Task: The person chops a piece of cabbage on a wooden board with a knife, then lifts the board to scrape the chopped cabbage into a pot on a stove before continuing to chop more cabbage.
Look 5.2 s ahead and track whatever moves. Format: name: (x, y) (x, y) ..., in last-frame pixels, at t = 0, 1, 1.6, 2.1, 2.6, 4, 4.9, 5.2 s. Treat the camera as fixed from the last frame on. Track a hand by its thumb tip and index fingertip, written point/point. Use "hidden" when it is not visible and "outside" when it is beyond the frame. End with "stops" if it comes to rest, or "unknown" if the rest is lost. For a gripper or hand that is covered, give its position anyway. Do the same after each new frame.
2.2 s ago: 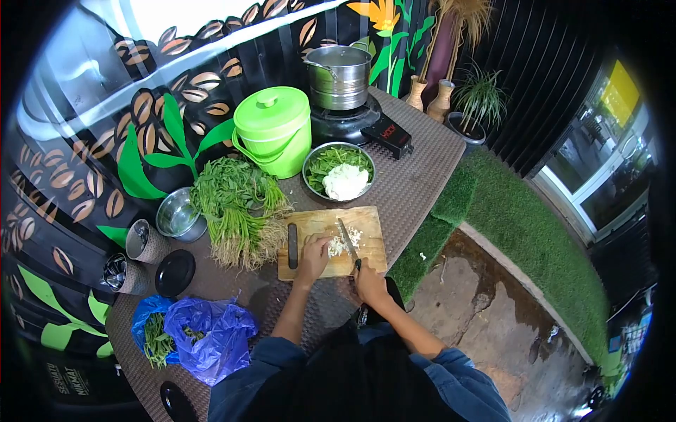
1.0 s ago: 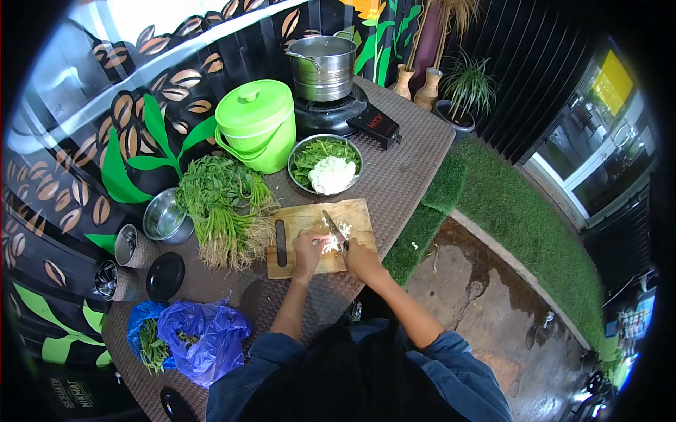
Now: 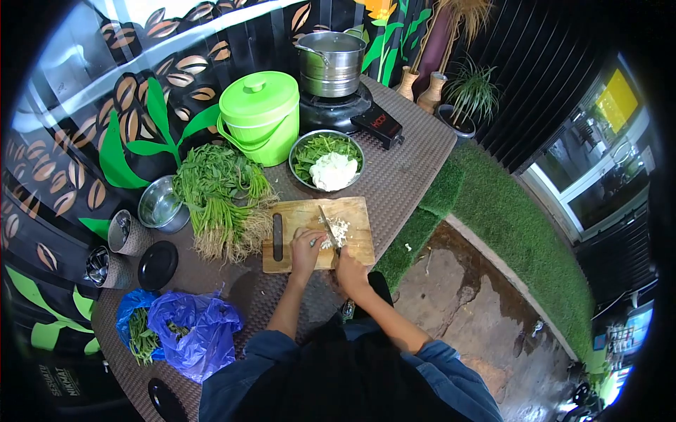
left hand: (325, 234)/(324, 230) (323, 236)/(319, 231) (319, 236)/(318, 231) (320, 237)/(319, 233) (320, 237)/(320, 232) (319, 235)/(313, 227) (312, 245)/(311, 234) (317, 241)/(315, 230)

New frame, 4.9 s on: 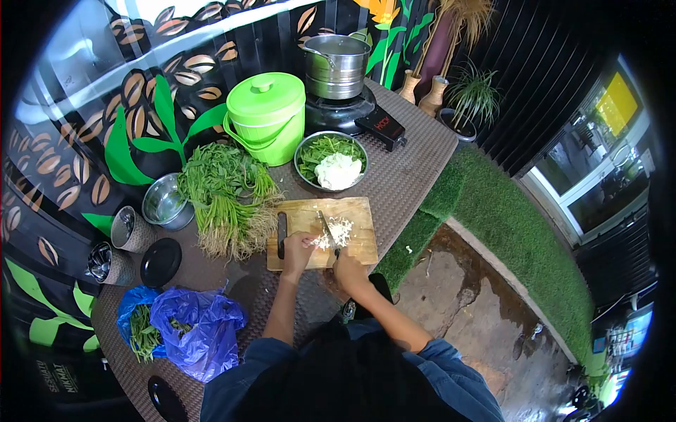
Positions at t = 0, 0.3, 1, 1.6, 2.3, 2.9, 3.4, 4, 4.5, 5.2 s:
left hand: (317, 244)/(315, 232) (322, 239)/(320, 229) (326, 237)/(326, 231) (326, 237)/(324, 231) (326, 235)/(324, 230) (328, 232)/(326, 229) (327, 230)/(319, 229) (325, 238)/(323, 229) stops
right hand: (338, 260)/(344, 255) (340, 249)/(346, 246) (344, 249)/(350, 246) (348, 248)/(354, 243) (349, 254)/(352, 247) (348, 249)/(353, 245) (344, 255)/(349, 253) (344, 251)/(351, 249) (344, 250)/(350, 245) (338, 255)/(344, 251)

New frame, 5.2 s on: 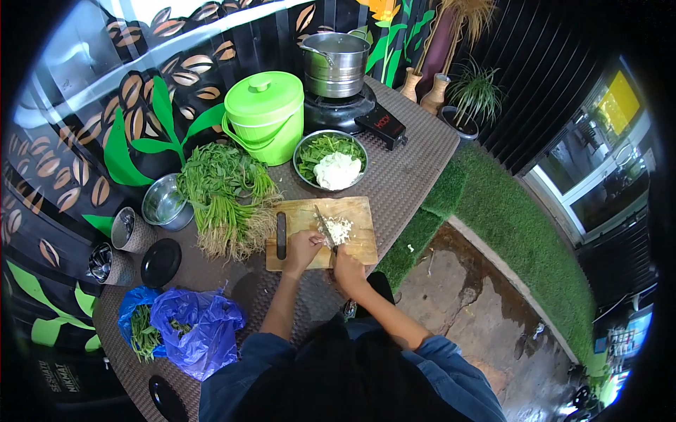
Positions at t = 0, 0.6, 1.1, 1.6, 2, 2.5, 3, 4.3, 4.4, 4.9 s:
right hand: (337, 256)/(344, 252) (343, 254)/(348, 251) (340, 250)/(348, 246) (338, 254)/(343, 251) (342, 245)/(351, 241) (349, 249)/(351, 246) (348, 252)/(351, 247) (341, 249)/(347, 245) stops

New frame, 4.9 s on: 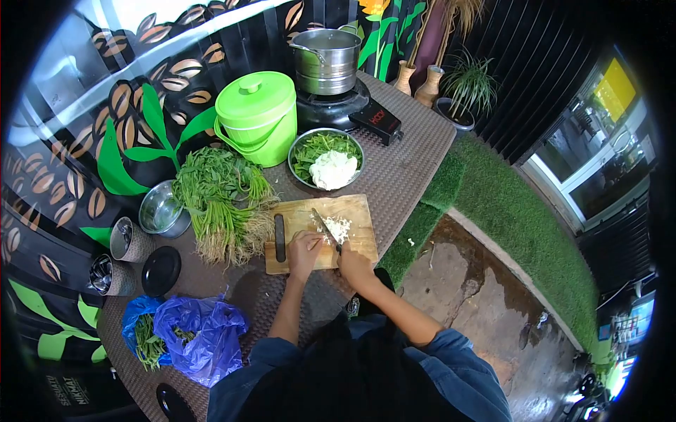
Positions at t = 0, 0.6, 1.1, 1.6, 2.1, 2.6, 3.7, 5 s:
kitchen knife with black handle: (328, 232) (322, 228) (324, 231) (350, 225) (339, 225) (337, 228) (337, 231) (330, 229)
left hand: (322, 239)/(321, 235) (321, 238)/(321, 233) (322, 237)/(319, 234) (319, 237)/(318, 233) (319, 222)/(320, 215) (328, 227)/(327, 221) (328, 229)/(326, 223) (326, 234)/(326, 231)
right hand: (341, 253)/(346, 249) (335, 255)/(339, 250) (337, 255)/(341, 251) (358, 243)/(365, 243) (346, 240)/(356, 240) (342, 245)/(352, 245) (342, 247)/(353, 247) (334, 252)/(346, 252)

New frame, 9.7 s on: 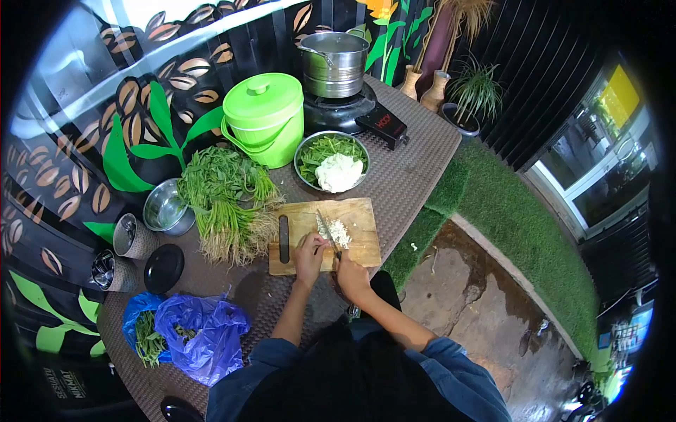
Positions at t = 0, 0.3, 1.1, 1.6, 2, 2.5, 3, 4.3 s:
left hand: (325, 242)/(320, 239) (326, 241)/(321, 237) (323, 246)/(323, 237) (327, 249)/(327, 244) (337, 239)/(335, 236) (338, 241)/(337, 236) (337, 240)/(337, 236) (321, 241)/(319, 234)
right hand: (335, 257)/(346, 257) (334, 256)/(345, 256) (341, 253)/(350, 252) (349, 253)/(360, 253) (344, 255)/(356, 256) (343, 248)/(355, 250) (343, 253)/(354, 253) (339, 246)/(349, 246)

